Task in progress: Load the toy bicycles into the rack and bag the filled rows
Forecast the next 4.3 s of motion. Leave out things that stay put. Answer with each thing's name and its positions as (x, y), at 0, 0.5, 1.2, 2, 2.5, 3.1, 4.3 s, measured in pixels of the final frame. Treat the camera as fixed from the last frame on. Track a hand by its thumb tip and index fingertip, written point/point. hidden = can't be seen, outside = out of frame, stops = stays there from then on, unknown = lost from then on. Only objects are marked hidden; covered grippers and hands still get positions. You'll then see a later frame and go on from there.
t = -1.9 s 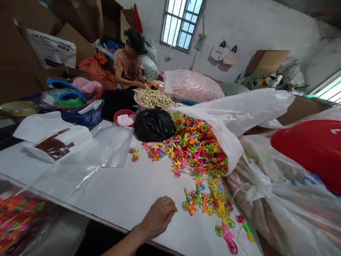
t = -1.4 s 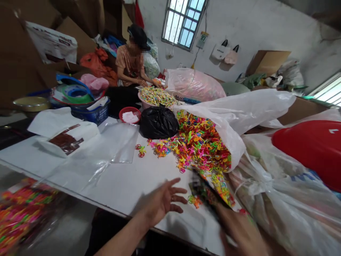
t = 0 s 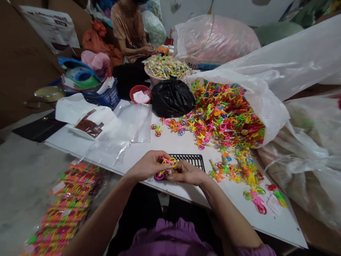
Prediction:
black plastic grid rack: (182, 164) (181, 167) (178, 170) (176, 156) stops
yellow and pink toy bicycle: (166, 167) (168, 152) (155, 148) stops
pink, green and yellow toy bicycle: hidden hidden hidden (177, 124) (187, 128) (178, 148) (162, 164)
left hand: (174, 165)/(174, 164) (161, 172)/(162, 166) (159, 178)/(160, 172) (158, 168)/(157, 164) (160, 167)/(158, 163) (159, 170)/(158, 165) (156, 173)/(157, 165)
right hand: (167, 181)/(172, 181) (163, 155)/(163, 155) (165, 147)/(163, 147) (180, 127)/(181, 128) (189, 124)/(186, 131) (185, 149)/(183, 152) (156, 169)/(158, 168)

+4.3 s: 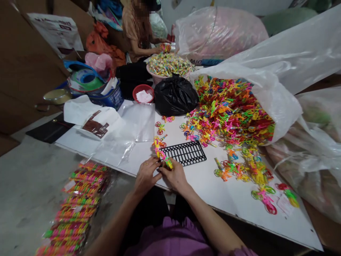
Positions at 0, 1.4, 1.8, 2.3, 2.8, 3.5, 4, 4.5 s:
black plastic grid rack: (182, 154) (180, 158) (179, 166) (177, 167) (179, 167) (179, 167) (182, 166) (188, 168)
yellow and pink toy bicycle: (157, 148) (157, 148) (157, 148) (158, 147) (159, 149) (159, 149) (158, 150) (166, 154)
pink, green and yellow toy bicycle: (167, 162) (155, 171) (154, 171) (152, 172) (171, 173) stops
orange toy bicycle: (161, 144) (161, 144) (161, 144) (167, 142) (170, 145) (169, 154) (162, 153) (166, 155)
left hand: (161, 171)/(162, 163) (150, 163)/(145, 146) (152, 157)/(150, 142) (158, 153)/(160, 152) (172, 151)/(169, 134) (151, 151)/(153, 144) (159, 155)/(163, 151) (167, 159)/(168, 157)
right hand: (161, 167)/(164, 166) (159, 175)/(156, 171) (161, 162)/(159, 162) (172, 145)/(174, 145) (171, 156)/(174, 154) (165, 157)/(165, 154) (163, 157)/(162, 156) (191, 137)/(188, 135)

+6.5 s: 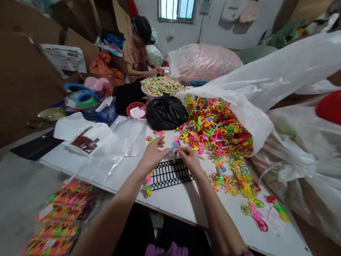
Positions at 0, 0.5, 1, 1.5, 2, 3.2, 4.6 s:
pink, green and yellow toy bicycle: (148, 186) (148, 186) (148, 186) (148, 185) hidden (145, 192) (145, 192)
pink toy bicycle with blue wheels: (175, 146) (176, 146) (164, 181) (155, 181) (153, 183) (151, 188) (151, 188)
orange toy bicycle with blue and green wheels: hidden hidden hidden hidden hidden (163, 154) (157, 163)
right hand: (178, 149)/(178, 151) (179, 152)/(180, 152) (157, 184)/(157, 183) (158, 189)/(155, 184) (163, 179)/(160, 177) (163, 163)/(163, 161) (187, 133)/(185, 133)

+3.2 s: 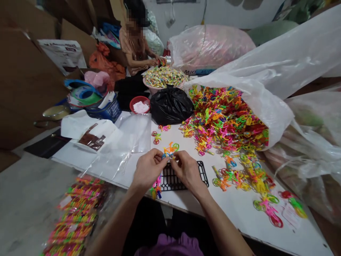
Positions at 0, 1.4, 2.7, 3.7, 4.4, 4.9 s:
black plastic grid rack: (182, 176) (182, 176) (182, 176) (182, 176) (177, 169) (178, 166)
orange toy bicycle with blue and green wheels: (170, 151) (165, 160) (163, 159) (159, 161) stops
yellow toy bicycle with red wheels: hidden (187, 127) (177, 155) (167, 178) (159, 179) (158, 173)
orange and yellow toy bicycle: hidden hidden (181, 133) (181, 133) (181, 133) (183, 125)
left hand: (169, 155)/(164, 157) (164, 165)/(167, 160) (164, 160)/(162, 164) (161, 187)/(165, 178) (160, 186)/(163, 185) (156, 187)/(160, 185)
right hand: (171, 159)/(171, 157) (194, 127)/(192, 127) (178, 162)/(179, 161) (166, 183)/(163, 182) (163, 186)/(161, 185) (176, 132)/(176, 132)

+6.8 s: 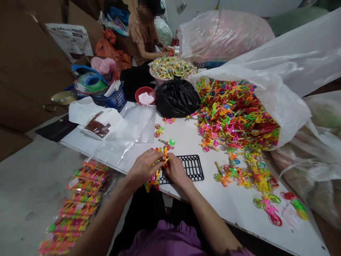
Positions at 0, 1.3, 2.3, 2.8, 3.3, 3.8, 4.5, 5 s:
orange and yellow toy bicycle: (165, 156) (163, 144) stops
green toy bicycle with red wheels: (169, 144) (177, 136) (177, 193) hidden hidden (135, 121) stops
green toy bicycle with red and yellow wheels: (296, 205) (296, 205) (296, 205) (296, 205) (295, 199) (311, 204) (226, 167) (226, 167)
pink toy bicycle with dark red wheels: hidden hidden hidden hidden hidden (210, 144) (209, 142) (196, 139)
left hand: (163, 160)/(165, 155) (160, 150)/(166, 147) (173, 209)/(181, 182) unknown
right hand: (165, 161)/(162, 157) (181, 142)/(183, 143) (192, 211)/(187, 210) (222, 185)/(217, 183) (305, 207)/(302, 202) (301, 203)/(303, 198) (217, 149)/(214, 148) (202, 142)/(200, 141)

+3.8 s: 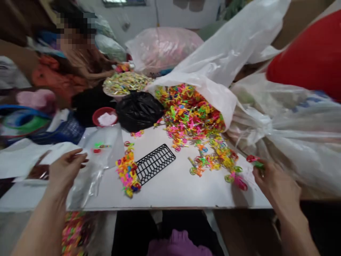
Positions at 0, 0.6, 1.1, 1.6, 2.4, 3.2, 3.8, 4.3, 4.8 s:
black plastic grid rack: (151, 165) (151, 165) (151, 165) (151, 165) (151, 165) (150, 167) (148, 177) stops
orange and yellow toy bicycle: (129, 158) (129, 158) (129, 158) (129, 158) (129, 158) (129, 158) (129, 158) (130, 165) (131, 171)
green toy bicycle with red and yellow wheels: (256, 164) (195, 160) stops
pink toy bicycle with dark red wheels: (178, 144) (176, 143) (161, 145) (182, 160) (136, 178) (133, 180) (131, 194) stops
yellow toy bicycle with pink wheels: hidden hidden hidden hidden (170, 135) (170, 135) (165, 132) (140, 139) (145, 168)
right hand: (249, 166)/(250, 161) (184, 146)/(183, 146) (167, 145)/(167, 145) (170, 163)/(168, 163) (141, 182)/(137, 183) (144, 182)/(140, 180) (172, 133)/(166, 130) (146, 150)/(149, 150) (144, 172)/(143, 173)

